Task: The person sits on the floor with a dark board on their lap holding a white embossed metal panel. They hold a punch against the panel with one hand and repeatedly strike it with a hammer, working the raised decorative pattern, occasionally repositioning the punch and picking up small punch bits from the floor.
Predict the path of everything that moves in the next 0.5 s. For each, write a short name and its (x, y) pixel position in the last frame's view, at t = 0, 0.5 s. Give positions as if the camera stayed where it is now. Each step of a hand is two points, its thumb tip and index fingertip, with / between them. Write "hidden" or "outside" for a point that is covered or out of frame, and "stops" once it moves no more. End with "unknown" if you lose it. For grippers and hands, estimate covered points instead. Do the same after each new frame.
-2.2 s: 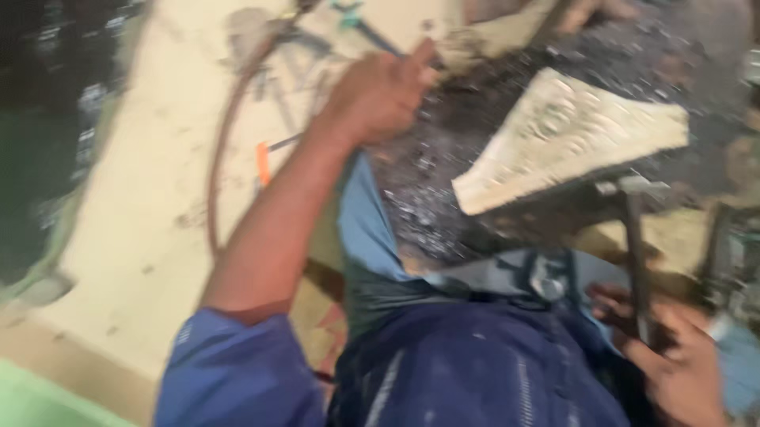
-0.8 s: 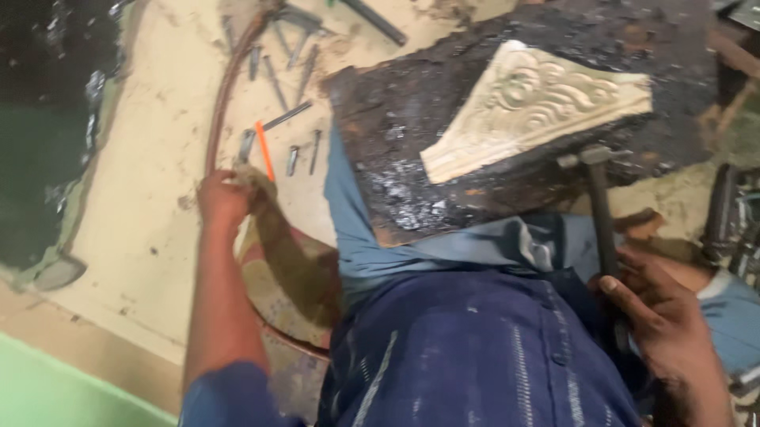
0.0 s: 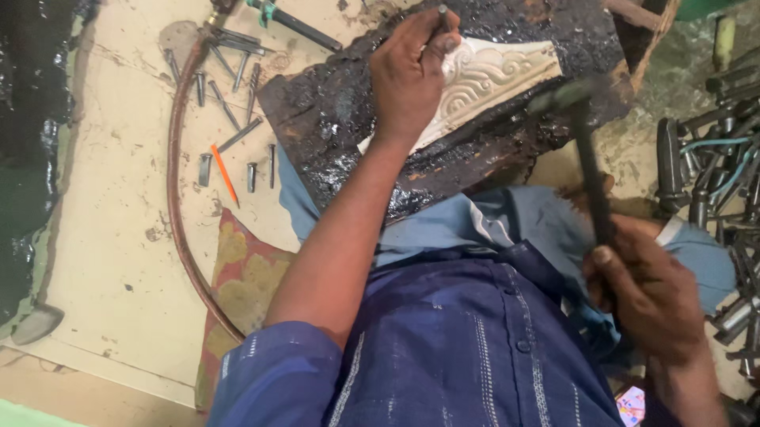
dark-handled hammer: (588, 172) (638, 101)
right hand: (598, 253)/(592, 220) (647, 169)/(665, 107)

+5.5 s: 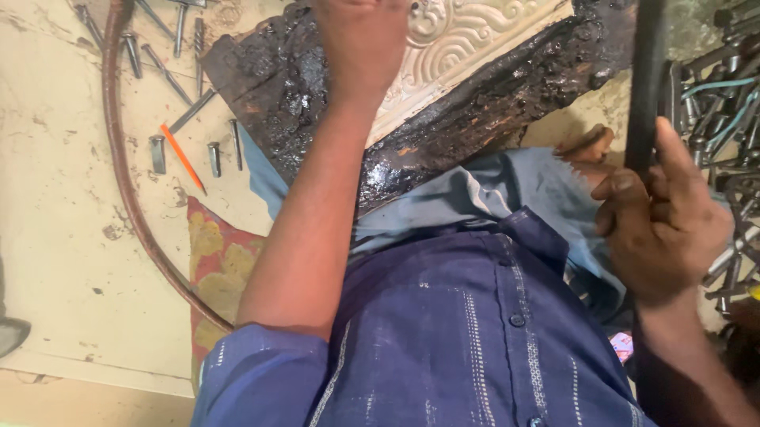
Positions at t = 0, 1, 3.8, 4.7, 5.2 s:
dark-handled hammer: (646, 77) (682, 79) (693, 86) (743, 79) (663, 40)
left hand: outside/(381, 2) outside/(436, 3) unknown
right hand: (626, 178)/(656, 127) (659, 152)/(702, 101) (643, 131)/(689, 76) (719, 161)/(727, 129) (665, 128)/(693, 68)

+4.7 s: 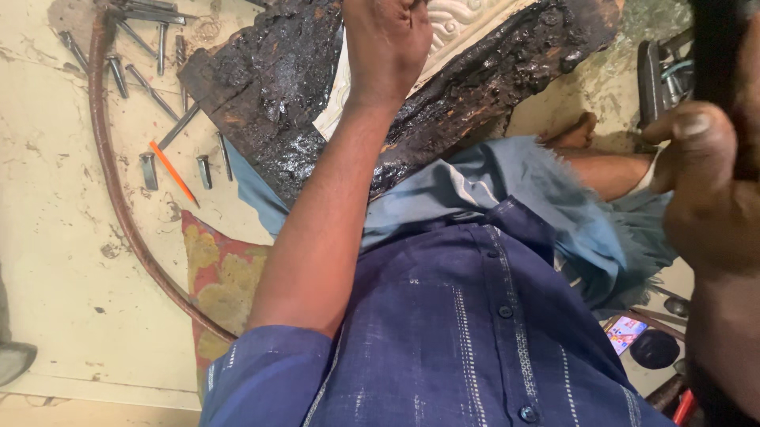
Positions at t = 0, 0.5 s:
dark-handled hammer: (716, 53) (631, 20)
right hand: (701, 136)/(706, 104) (642, 107)/(662, 45)

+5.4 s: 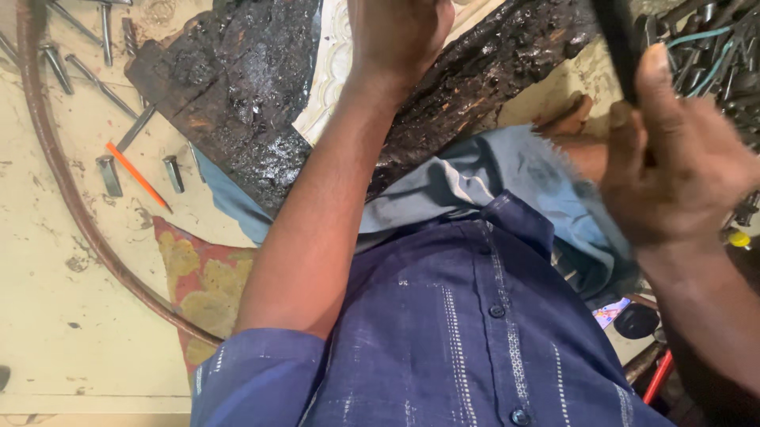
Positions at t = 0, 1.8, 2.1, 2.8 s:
dark-handled hammer: (619, 42) (655, 77) (614, 51) (597, 5)
right hand: (626, 130)/(657, 78) (631, 154)/(681, 107) (605, 116)/(651, 68) (617, 85)/(643, 17)

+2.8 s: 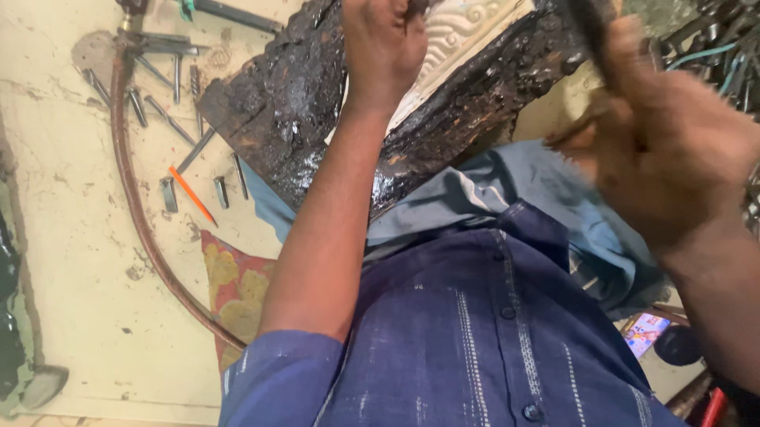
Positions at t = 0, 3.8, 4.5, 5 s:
dark-handled hammer: (590, 30) (612, 71) (639, 92) (550, 130)
right hand: (619, 98)/(631, 36) (631, 125)/(643, 68) (613, 151)/(633, 104) (561, 187)/(550, 150)

